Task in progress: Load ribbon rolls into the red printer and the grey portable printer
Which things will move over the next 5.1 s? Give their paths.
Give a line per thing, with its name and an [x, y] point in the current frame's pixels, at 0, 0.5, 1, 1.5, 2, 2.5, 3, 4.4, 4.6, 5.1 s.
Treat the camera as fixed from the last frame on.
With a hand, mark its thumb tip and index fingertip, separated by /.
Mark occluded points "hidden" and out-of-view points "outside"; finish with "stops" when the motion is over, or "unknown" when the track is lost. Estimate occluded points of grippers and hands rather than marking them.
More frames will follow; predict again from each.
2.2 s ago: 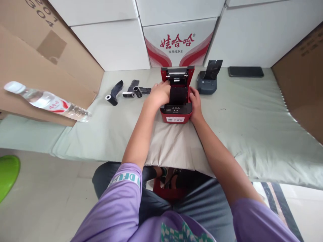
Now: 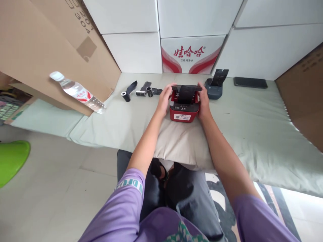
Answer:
red printer: [184, 106] [184, 105] [184, 105] [185, 93] [184, 82] stops
grey portable printer: [214, 89] [214, 89] [214, 89] [214, 89] [214, 89] [213, 88] [194, 110] [182, 115] stops
left hand: [171, 86]/[176, 83] [174, 96]/[175, 82] [173, 92]/[176, 85] [171, 90]/[178, 88] [172, 80]/[177, 81] [174, 101]/[175, 103] [174, 98]/[175, 102] [174, 106]/[177, 107] [172, 109]/[177, 107] [175, 108]/[178, 105]
right hand: [202, 91]/[196, 85] [198, 92]/[197, 87] [197, 93]/[195, 88] [182, 103]/[194, 85] [182, 90]/[192, 78] [201, 88]/[221, 85] [185, 116]/[205, 105] [178, 130]/[189, 99] stops

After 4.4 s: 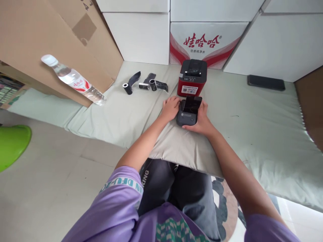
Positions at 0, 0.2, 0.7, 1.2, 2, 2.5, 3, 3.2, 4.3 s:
left hand: [179, 103]/[182, 104] [177, 106]/[182, 104] [181, 106]/[184, 103] [173, 121]/[183, 106] [170, 120]/[181, 109] [170, 120]/[179, 108] [169, 117]/[179, 107] [168, 115]/[178, 107] [173, 113]/[173, 114]
right hand: [181, 129]/[197, 97] [181, 129]/[197, 96] [181, 130]/[197, 96] [182, 128]/[197, 96] [183, 128]/[197, 95] [183, 128]/[198, 94] [194, 116]/[203, 92] [194, 113]/[200, 93] [200, 97]/[201, 107]

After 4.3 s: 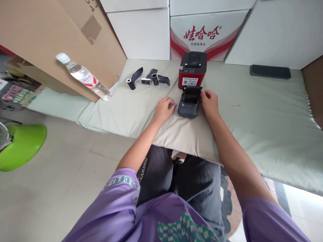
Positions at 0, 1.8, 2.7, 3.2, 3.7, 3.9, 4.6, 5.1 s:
black ribbon roll: [190, 98] [190, 96] [142, 90] stops
black ribbon roll: [131, 83] [131, 83] [131, 83] [128, 82] [177, 79] [188, 93] [190, 100] [189, 101]
left hand: [174, 105]/[174, 106] [189, 99]/[190, 97] [148, 94]/[142, 89] [134, 83]/[128, 80] [176, 76]/[176, 77] [194, 96]/[196, 88] [190, 98]/[193, 99] [180, 88]/[183, 82]
right hand: [200, 88]/[201, 98] [196, 95]/[195, 97] [196, 95]/[195, 96] [196, 94]/[195, 96] [196, 95]/[195, 97] [196, 95]/[195, 96] [199, 91]/[198, 87] [201, 91]/[198, 85]

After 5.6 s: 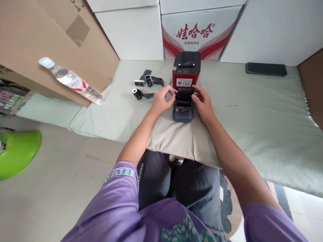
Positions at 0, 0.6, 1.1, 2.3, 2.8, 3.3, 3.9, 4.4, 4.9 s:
red printer: [186, 69] [186, 69] [186, 69] [186, 69] [186, 69] [186, 69] [186, 69] [188, 71] [189, 100]
grey portable printer: [183, 108] [184, 109] [184, 108] [184, 109] [184, 109] [199, 101] [212, 84] [216, 85] [216, 85]
left hand: [175, 93]/[175, 94] [178, 100]/[179, 102] [179, 92]/[181, 94] [182, 101]/[184, 91] [181, 97]/[183, 93] [180, 95]/[183, 93] [180, 96]/[182, 93] [179, 67]/[177, 61] [175, 98]/[177, 88]
right hand: [191, 95]/[190, 86] [191, 95]/[190, 83] [194, 92]/[189, 91] [186, 102]/[187, 95] unknown

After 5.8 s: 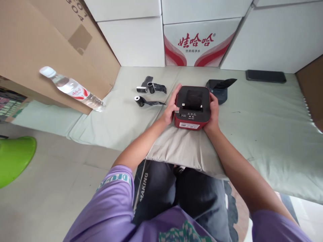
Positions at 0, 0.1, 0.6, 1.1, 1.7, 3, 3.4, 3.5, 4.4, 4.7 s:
black ribbon roll: hidden hidden hidden hidden [192, 104] [196, 101] [196, 101] [195, 101] [127, 79] [119, 89]
left hand: [179, 108]/[183, 85] [180, 107]/[183, 84] [177, 109]/[185, 90] [178, 110]/[183, 86] [178, 109]/[182, 86] [181, 101]/[187, 107] [190, 99]/[186, 105] [185, 105]/[186, 105] [135, 75]/[126, 79] [125, 86]/[118, 90]

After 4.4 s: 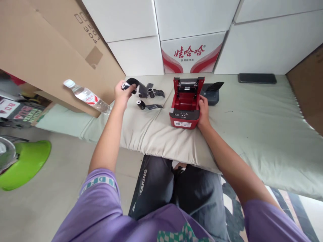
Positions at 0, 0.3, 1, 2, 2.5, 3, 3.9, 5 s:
black ribbon roll: [129, 86] [123, 95] [127, 101] stops
black ribbon roll: [151, 93] [151, 93] [151, 93] [148, 82] [184, 103] stops
left hand: [136, 82]/[128, 87] [128, 92]/[123, 96] [131, 101]/[126, 102] [149, 80]/[146, 69] [185, 103]/[189, 100] [185, 102]/[188, 100] [180, 101]/[183, 100] [167, 91]/[170, 98]
right hand: [201, 99]/[198, 96] [200, 100]/[198, 96] [200, 100]/[198, 96] [199, 100]/[197, 96] [199, 100]/[197, 97] [199, 100]/[197, 97] [199, 100]/[197, 97] [202, 100]/[203, 88]

